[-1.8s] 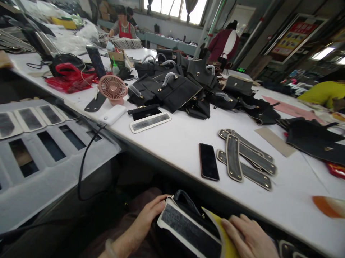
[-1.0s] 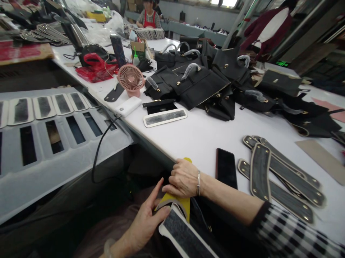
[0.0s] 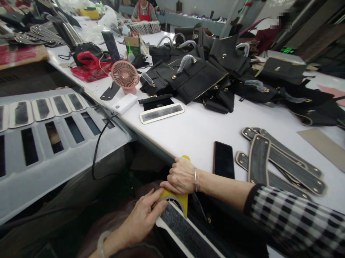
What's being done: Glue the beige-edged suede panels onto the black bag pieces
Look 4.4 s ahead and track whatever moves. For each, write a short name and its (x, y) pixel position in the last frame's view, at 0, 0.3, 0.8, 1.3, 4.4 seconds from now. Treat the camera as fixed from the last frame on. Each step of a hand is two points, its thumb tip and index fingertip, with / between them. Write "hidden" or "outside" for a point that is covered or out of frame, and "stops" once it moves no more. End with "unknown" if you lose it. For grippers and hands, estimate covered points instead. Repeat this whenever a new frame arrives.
yellow scraper tool: (178, 197) (181, 206) (183, 214) (202, 202) (159, 236)
black handbag: (184, 231) (194, 244) (194, 249) (199, 254) (201, 242)
left hand: (167, 202)/(171, 189) (168, 204)/(176, 189) (171, 189)/(177, 201) (172, 197)/(181, 200) (163, 179)/(171, 180)
right hand: (160, 185)/(175, 183) (164, 186)/(178, 188) (173, 192)/(184, 202) (197, 187)/(196, 208) (161, 222)/(141, 222)

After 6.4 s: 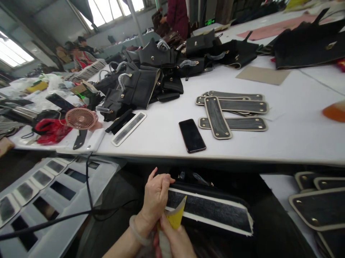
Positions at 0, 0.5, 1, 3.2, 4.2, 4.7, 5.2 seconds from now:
yellow scraper tool: (174, 220) (177, 233) hidden (164, 124) stops
black handbag: (208, 210) (192, 223) (182, 211) (183, 217) (186, 217) (190, 199) (191, 206)
left hand: (168, 176)/(176, 183) (157, 209)/(156, 178) (157, 212)/(158, 183) (153, 192)/(161, 180) (154, 182)/(165, 179) unknown
right hand: (162, 211)/(154, 240) (170, 224)/(164, 234) unknown

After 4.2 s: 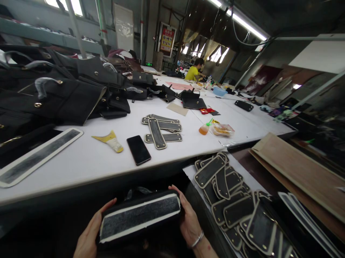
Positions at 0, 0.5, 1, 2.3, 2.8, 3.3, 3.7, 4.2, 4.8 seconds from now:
black handbag: (140, 216) (142, 203) (143, 206) (144, 210) stops
beige-edged black studded panel: (209, 172) (209, 172) (209, 172) (209, 172) (212, 169) (213, 155) (214, 165) (156, 221) (149, 216)
right hand: (183, 193)/(173, 187) (179, 192)/(168, 190) (178, 192)/(172, 185) (191, 179)/(199, 169) (215, 167)/(213, 172) (240, 156)/(240, 156) (238, 160)/(237, 161) (191, 197)/(189, 201) (177, 194)/(181, 205)

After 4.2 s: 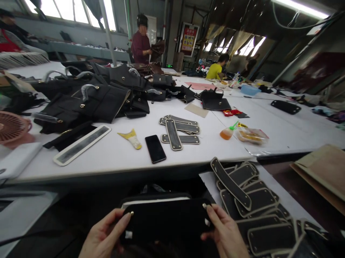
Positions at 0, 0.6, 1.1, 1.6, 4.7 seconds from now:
black handbag: (159, 198) (159, 198) (159, 198) (159, 198) (151, 218)
beige-edged black studded panel: (167, 221) (159, 213) (158, 211) (158, 212) (154, 211)
left hand: (132, 214)/(131, 216) (122, 206)/(116, 220) (122, 203)/(115, 218) (123, 203)/(115, 220) (125, 204)/(118, 219)
right hand: (206, 206)/(204, 209) (190, 199)/(194, 212) unknown

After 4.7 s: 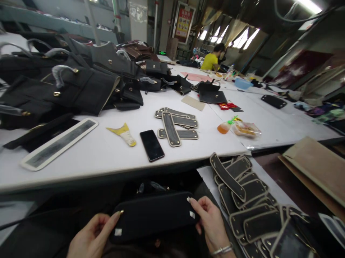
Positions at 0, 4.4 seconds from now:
black handbag: (155, 231) (159, 221)
beige-edged black studded panel: (155, 215) (162, 212)
left hand: (122, 213)/(114, 228) (122, 210)/(129, 198)
right hand: (193, 197)/(199, 210) (194, 198)/(183, 194)

